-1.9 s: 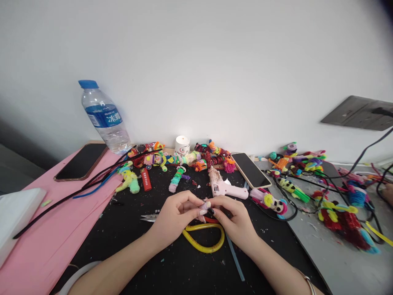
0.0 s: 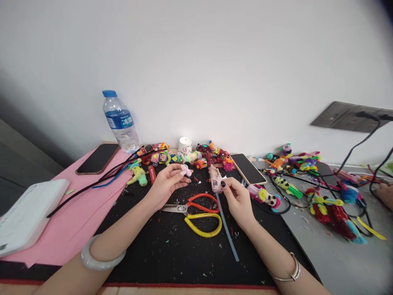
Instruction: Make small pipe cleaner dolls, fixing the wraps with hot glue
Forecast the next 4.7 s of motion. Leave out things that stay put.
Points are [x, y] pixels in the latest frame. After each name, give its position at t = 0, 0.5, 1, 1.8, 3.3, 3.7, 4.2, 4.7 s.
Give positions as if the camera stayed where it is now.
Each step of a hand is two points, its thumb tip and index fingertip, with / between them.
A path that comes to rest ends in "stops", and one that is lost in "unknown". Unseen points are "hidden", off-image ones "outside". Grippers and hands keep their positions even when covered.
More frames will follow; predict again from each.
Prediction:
small pale pink pipe cleaner piece: [186, 170] [167, 161] [173, 166] [167, 163] [158, 157] [172, 168] [191, 186] [193, 184]
red lighter: [152, 175] hidden hidden hidden hidden [202, 168] [208, 188] [210, 186]
left hand: [186, 172]/[185, 169] [170, 161]/[162, 156] [177, 169]/[170, 159] [170, 165]/[164, 158] [158, 159]/[153, 152] [173, 169]/[168, 165] [191, 188]/[185, 183] [185, 183]/[188, 183]
right hand: [224, 185]/[224, 194] [225, 184]/[226, 192] [240, 175]/[238, 171] [261, 169]/[274, 177] [157, 181]/[157, 179] [202, 178]/[196, 176] [200, 190]/[197, 188] [203, 188]/[200, 186]

